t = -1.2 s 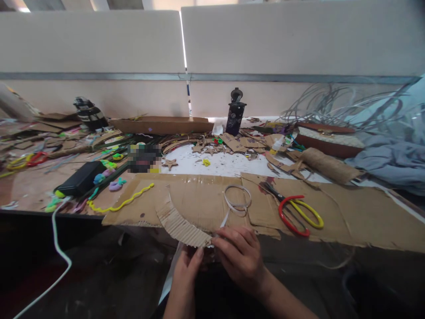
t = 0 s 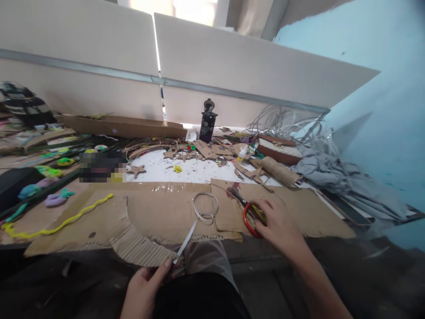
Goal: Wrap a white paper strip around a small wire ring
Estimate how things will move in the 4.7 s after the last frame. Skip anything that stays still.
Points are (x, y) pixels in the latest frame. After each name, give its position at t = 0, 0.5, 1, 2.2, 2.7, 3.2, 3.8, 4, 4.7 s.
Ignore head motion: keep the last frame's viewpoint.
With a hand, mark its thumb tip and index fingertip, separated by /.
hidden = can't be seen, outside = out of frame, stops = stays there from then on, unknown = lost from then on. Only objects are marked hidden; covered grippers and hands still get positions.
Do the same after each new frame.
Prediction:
scissors with red and yellow handles: (248, 211) (256, 209) (267, 259) (216, 285) (217, 285) (217, 285) (215, 284) (215, 283) (223, 294)
white paper strip: (187, 240) (187, 239) (187, 243) (188, 246) (190, 246) (190, 246) (190, 245) (191, 245) (195, 245)
left hand: (175, 255)/(173, 269) (177, 256)/(174, 271) (176, 257)/(176, 268) (180, 261)/(177, 275) (179, 263)/(179, 274) (178, 264)/(177, 276) (179, 263)/(178, 273) (179, 264)/(179, 274) (166, 259)/(173, 269)
right hand: (260, 219)/(250, 204) (264, 217)/(258, 203) (267, 277)/(253, 239) (196, 291)/(187, 283) (197, 290)/(187, 284) (197, 290)/(186, 282) (195, 291)/(185, 287) (195, 290)/(185, 284) outside/(201, 298)

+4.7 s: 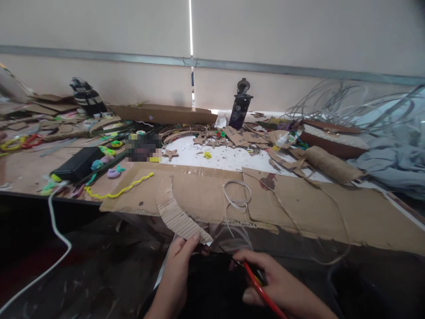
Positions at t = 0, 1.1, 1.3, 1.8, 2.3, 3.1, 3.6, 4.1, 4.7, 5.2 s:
curved corrugated cardboard piece: (179, 220) (207, 235) (219, 255) (248, 278) (244, 247) (243, 254) (241, 252) (239, 258) (241, 262) (241, 263)
scissors with red and yellow handles: (250, 275) (268, 249) (290, 257) (306, 240) (280, 228) (263, 234) (266, 244) stops
left hand: (202, 232)/(208, 241) (231, 260)/(247, 300) (218, 269)/(223, 297) (275, 258)/(250, 259) (253, 217)/(245, 216) (238, 213)/(232, 215) (236, 213)/(233, 216) (237, 215)/(233, 219) (237, 216)/(234, 222) (238, 219)/(234, 222)
right hand: (243, 303)/(233, 272) (245, 263)/(248, 247) (269, 282)/(268, 250) (280, 258)/(272, 224) (250, 231)/(258, 210) (250, 249)/(241, 220) (258, 264)/(239, 236) (251, 253)/(239, 240) (249, 252)/(235, 241) (248, 253)/(239, 247)

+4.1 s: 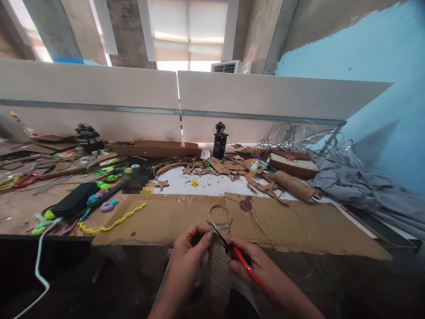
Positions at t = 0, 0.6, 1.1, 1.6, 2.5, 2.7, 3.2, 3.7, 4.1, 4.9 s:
curved corrugated cardboard piece: (218, 270) (219, 274) (220, 275) (219, 270) (220, 263) (220, 264) (220, 263) (219, 260) (220, 263) (215, 257)
right hand: (227, 264)/(220, 257) (224, 263)/(217, 259) (224, 264)/(221, 264) (230, 263)/(226, 252) (232, 274)/(220, 249) (236, 275)/(218, 252) (231, 270)/(215, 249) (233, 265)/(215, 252) (229, 267)/(215, 256) (235, 251)/(223, 248)

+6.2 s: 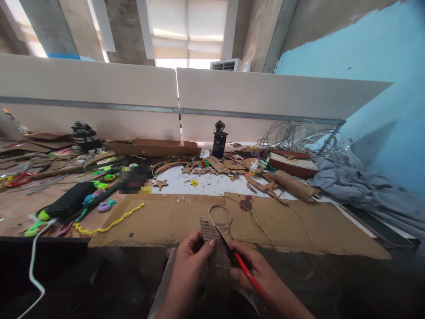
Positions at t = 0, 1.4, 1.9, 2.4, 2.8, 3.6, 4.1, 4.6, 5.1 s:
left hand: (219, 238)/(218, 235) (221, 241)/(219, 238) (220, 241)/(219, 237) (220, 238)/(217, 234) (213, 233)/(211, 229) (218, 239)/(216, 233) stops
right hand: (227, 271)/(219, 256) (225, 267)/(219, 261) (224, 267)/(219, 260) (221, 266)/(221, 265) (225, 260)/(225, 255) (229, 279)/(221, 258) (228, 277)/(219, 259) (226, 269)/(219, 263) (225, 265)/(223, 246)

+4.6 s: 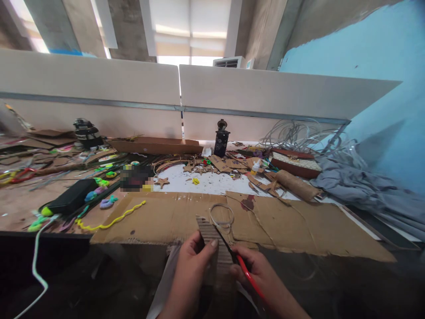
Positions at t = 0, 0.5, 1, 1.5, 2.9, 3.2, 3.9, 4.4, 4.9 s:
curved corrugated cardboard piece: (222, 253) (220, 250) (220, 250) hidden (218, 249) (220, 246) (208, 237) (195, 270) (201, 236)
scissors with red and yellow handles: (239, 260) (242, 251) (241, 260) (241, 261) (246, 249) (246, 239) (246, 240) (256, 240) (249, 249)
right hand: (228, 268)/(221, 262) (227, 264)/(225, 245) (236, 280)/(224, 254) (236, 283)/(223, 258) (235, 254)/(231, 244) (227, 245)/(230, 226) (228, 247)/(232, 225) (238, 246)/(241, 226) (231, 249)/(233, 233)

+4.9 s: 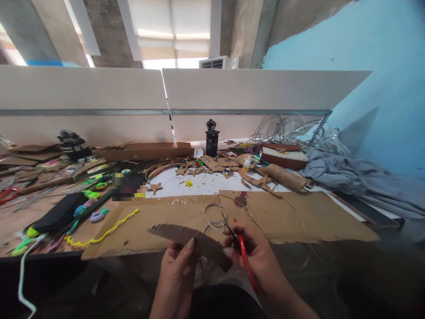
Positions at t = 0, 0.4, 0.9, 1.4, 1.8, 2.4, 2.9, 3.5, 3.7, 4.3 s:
curved corrugated cardboard piece: (193, 239) (195, 242) (195, 240) (189, 237) (186, 239) (182, 237) stops
scissors with red and yellow handles: (241, 246) (246, 239) (243, 244) (238, 244) (238, 244) (237, 262) stops
left hand: (197, 239)/(191, 232) (200, 241)/(197, 242) (198, 238)/(195, 238) (193, 236)/(187, 240) (212, 241)/(210, 240) (207, 237)/(202, 240) (208, 240)/(204, 246) (208, 240)/(203, 247) (208, 239)/(202, 246) (206, 241)/(203, 244)
right hand: (223, 249)/(225, 233) (228, 241)/(232, 228) (225, 247)/(228, 233) (222, 251)/(226, 231) (223, 255)/(224, 233) (223, 276)/(220, 259) (223, 269)/(220, 265) (223, 271)/(219, 265) (223, 269)/(220, 268) (223, 266)/(222, 267)

